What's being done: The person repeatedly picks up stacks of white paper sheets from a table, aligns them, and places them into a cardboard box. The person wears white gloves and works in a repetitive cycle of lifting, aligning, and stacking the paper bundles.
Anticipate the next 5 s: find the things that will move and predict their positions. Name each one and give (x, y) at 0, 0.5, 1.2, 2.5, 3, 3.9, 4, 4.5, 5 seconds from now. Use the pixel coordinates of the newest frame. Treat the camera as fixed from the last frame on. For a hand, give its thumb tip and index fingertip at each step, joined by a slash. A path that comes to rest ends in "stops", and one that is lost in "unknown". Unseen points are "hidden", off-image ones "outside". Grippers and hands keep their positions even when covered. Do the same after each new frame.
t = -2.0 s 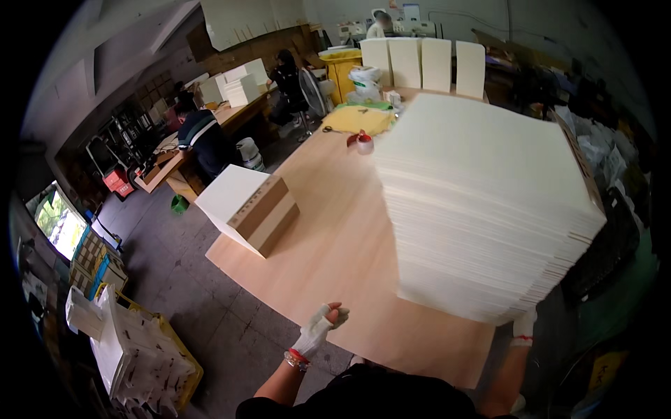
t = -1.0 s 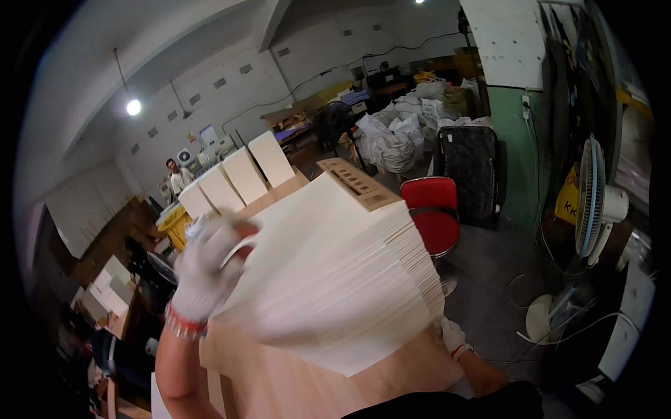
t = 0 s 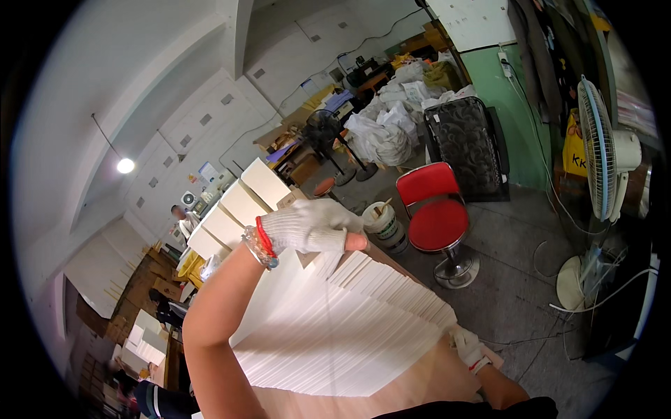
bundle of white sketch pads with brown header: (288, 270) (287, 268) (287, 266) (288, 253) (284, 265) (272, 274) (275, 271) (281, 273) (283, 275)
left hand: (368, 243)/(345, 239) (367, 226)/(352, 231) (360, 220)/(349, 233) (370, 315)/(358, 286) (359, 337)/(364, 297) (331, 312)/(329, 277) (327, 310)/(325, 283) (355, 298)/(339, 281) (350, 299)/(346, 272)
right hand: (456, 333)/(452, 342) (456, 333)/(451, 337) (455, 333)/(449, 336) (456, 333)/(451, 337) (458, 333)/(452, 338) (428, 331)/(414, 333) (440, 333)/(425, 335) (469, 326)/(457, 331) (457, 324)/(445, 327)

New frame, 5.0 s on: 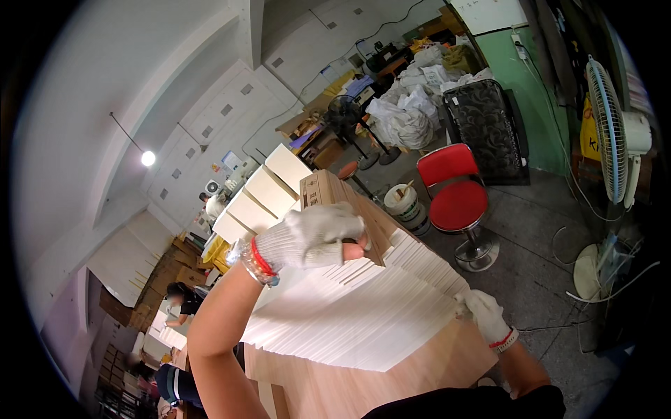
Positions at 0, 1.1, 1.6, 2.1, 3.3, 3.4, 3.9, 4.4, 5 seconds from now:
bundle of white sketch pads with brown header: (304, 241) (298, 261) (273, 331) outside (333, 412) (333, 412) (333, 412) (333, 412) outside
left hand: (363, 257)/(361, 237) (254, 283)/(261, 280) (229, 332)/(239, 329) outside outside outside outside outside outside
right hand: (469, 298)/(457, 301) (337, 176)/(338, 191) (340, 260)/(343, 242) outside/(384, 386) outside outside outside (330, 388)/(328, 376) (358, 374)/(380, 364)

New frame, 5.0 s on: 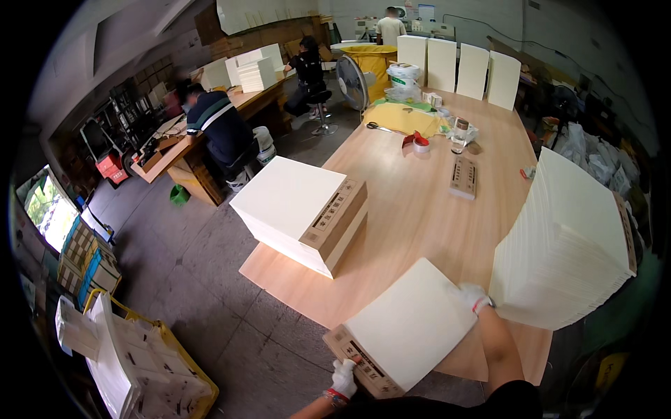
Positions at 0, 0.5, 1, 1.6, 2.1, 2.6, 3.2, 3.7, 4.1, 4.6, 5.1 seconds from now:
bundle of white sketch pads with brown header: (404, 328) (389, 356) (406, 308) (395, 309) (396, 333) (397, 323) (335, 220) (293, 181) (293, 184) (296, 189) (277, 183)
left hand: (355, 359)/(351, 358) (337, 328)/(340, 328) (338, 326)/(333, 286) (329, 324)/(320, 283) (329, 322)/(327, 290) (331, 320)/(334, 291) (275, 182)/(289, 185) (260, 150)/(272, 152) (265, 157)/(274, 162) (271, 160)/(279, 166) (233, 191)/(247, 203)
right hand: (448, 287)/(459, 294) (444, 370)/(441, 364) (450, 350)/(458, 330) (453, 343)/(462, 317) (464, 352)/(478, 332) (453, 353)/(466, 332) (459, 234)/(444, 231) (371, 172)/(366, 174) (364, 170)/(365, 175) (369, 184)/(366, 189) (365, 194)/(363, 193)

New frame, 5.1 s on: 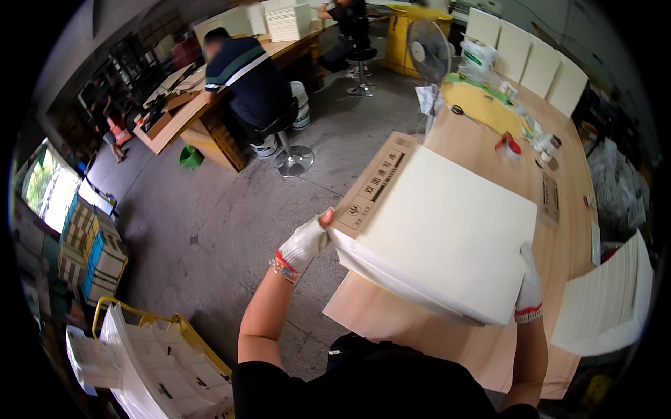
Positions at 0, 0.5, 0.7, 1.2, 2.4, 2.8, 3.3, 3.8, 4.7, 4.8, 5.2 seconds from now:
bundle of white sketch pads with brown header: (440, 228) (443, 230) (449, 230) (471, 236) (526, 256) stops
left hand: (330, 208)/(340, 216) (316, 209)/(346, 209) (307, 210)/(339, 209) (300, 206)/(329, 204) (554, 305)/(531, 296) (628, 253)/(625, 228) (638, 251)/(648, 227) unknown
right hand: (525, 249)/(512, 238) (524, 248)/(510, 239) (520, 248)/(507, 242) (514, 247)/(504, 244) (599, 370)/(602, 361) unknown

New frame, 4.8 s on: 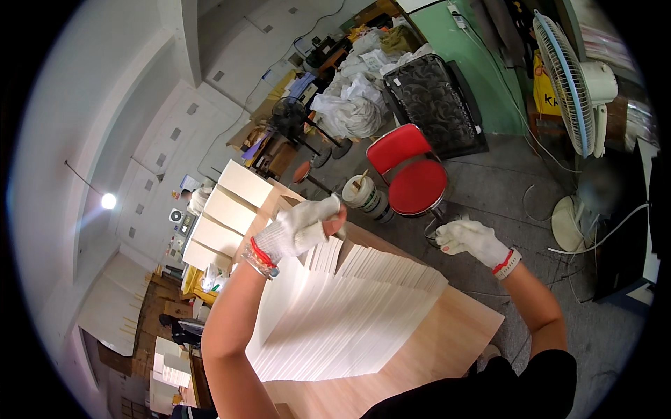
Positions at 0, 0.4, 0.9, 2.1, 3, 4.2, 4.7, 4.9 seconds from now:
bundle of white sketch pads with brown header: (283, 278) (286, 275) (284, 272) (320, 330) (395, 402) outside outside outside
left hand: (343, 224)/(341, 227) (378, 240)/(347, 244) (369, 296)/(352, 281) (265, 379)/(266, 363) outside outside outside outside
right hand: (454, 227)/(441, 233) (445, 231)/(433, 236) (386, 217)/(374, 230) (363, 300)/(362, 290) (425, 391)/(420, 378) (366, 390)/(384, 400) (397, 399)/(396, 386) (398, 397)/(395, 385)

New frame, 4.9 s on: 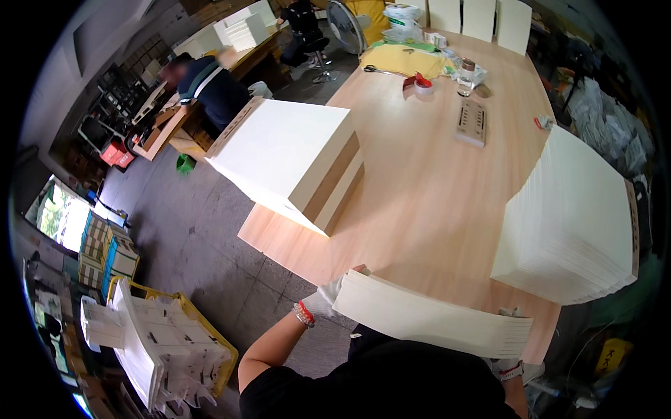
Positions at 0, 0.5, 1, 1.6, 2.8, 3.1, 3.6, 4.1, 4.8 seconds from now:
bundle of white sketch pads with brown header: (430, 317) (444, 290) (337, 172) (271, 126) (267, 133) (275, 131) (278, 133) (285, 134) (287, 136)
left hand: (360, 306)/(362, 265) (369, 296)/(369, 258) (255, 130)/(270, 129) (237, 96)/(247, 95) (204, 127)/(228, 131) (196, 130)/(226, 134) (195, 131)/(223, 133) (201, 132)/(228, 128) (202, 131)/(228, 129)
right hand: (515, 334)/(502, 313) (500, 322)/(496, 304) (506, 211)/(490, 200) (336, 95)/(334, 95) (341, 119)/(338, 121) (327, 117)/(331, 120) (329, 122)/(339, 123) (344, 171)/(356, 156) (340, 170)/(353, 153)

